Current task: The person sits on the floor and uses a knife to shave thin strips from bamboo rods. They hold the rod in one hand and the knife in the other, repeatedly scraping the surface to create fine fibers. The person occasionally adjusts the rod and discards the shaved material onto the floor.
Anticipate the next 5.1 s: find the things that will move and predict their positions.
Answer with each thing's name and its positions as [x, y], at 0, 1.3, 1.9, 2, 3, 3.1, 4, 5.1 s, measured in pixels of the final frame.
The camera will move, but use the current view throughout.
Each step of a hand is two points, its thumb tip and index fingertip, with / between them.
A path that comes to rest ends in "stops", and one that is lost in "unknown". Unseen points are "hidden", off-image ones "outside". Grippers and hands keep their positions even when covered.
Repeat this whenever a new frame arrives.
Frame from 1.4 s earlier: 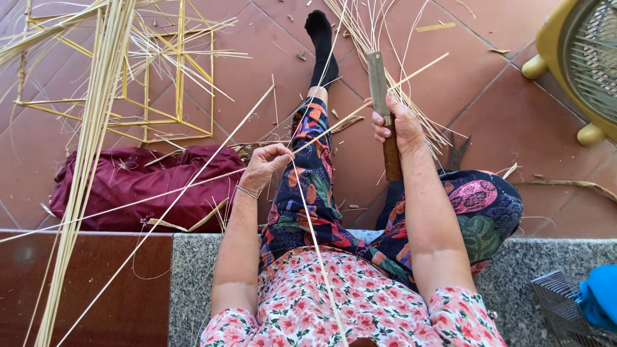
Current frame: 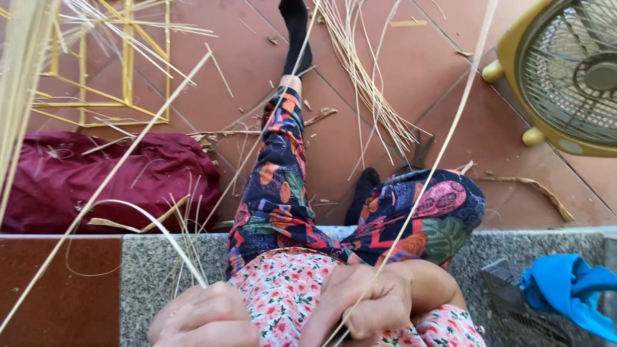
wooden-handled knife: hidden [322, 153] [321, 126] [320, 126] [289, 160] [292, 154] [306, 133] [294, 169]
thin bamboo strip: [415, 207] [281, 172] [275, 145] [275, 143] [256, 162] [258, 156] [258, 136] [270, 150]
right hand: [355, 316]/[313, 339] [331, 129]/[294, 140] [326, 98]/[298, 108] [324, 96]/[298, 106] [290, 134]/[274, 155] [294, 127]/[273, 142] [299, 102]/[284, 119] [282, 140]/[271, 155]

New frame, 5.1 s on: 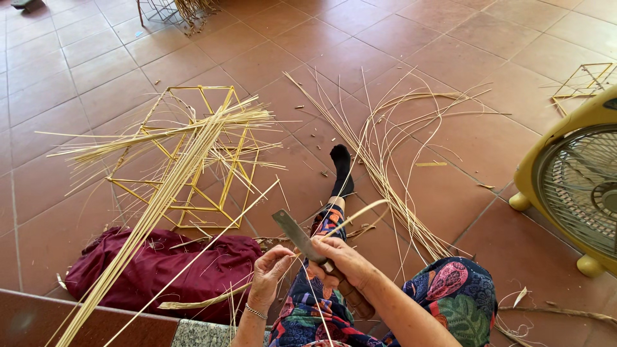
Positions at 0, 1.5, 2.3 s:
wooden-handled knife: [323, 262] [342, 250] [349, 236]
thin bamboo strip: [307, 249] [311, 248] [313, 235]
left hand: [291, 259]/[293, 257] [293, 255]/[288, 269] [286, 253]/[289, 254]
right hand: [316, 238]/[307, 250] [334, 225]/[325, 239] [345, 209]/[329, 222]

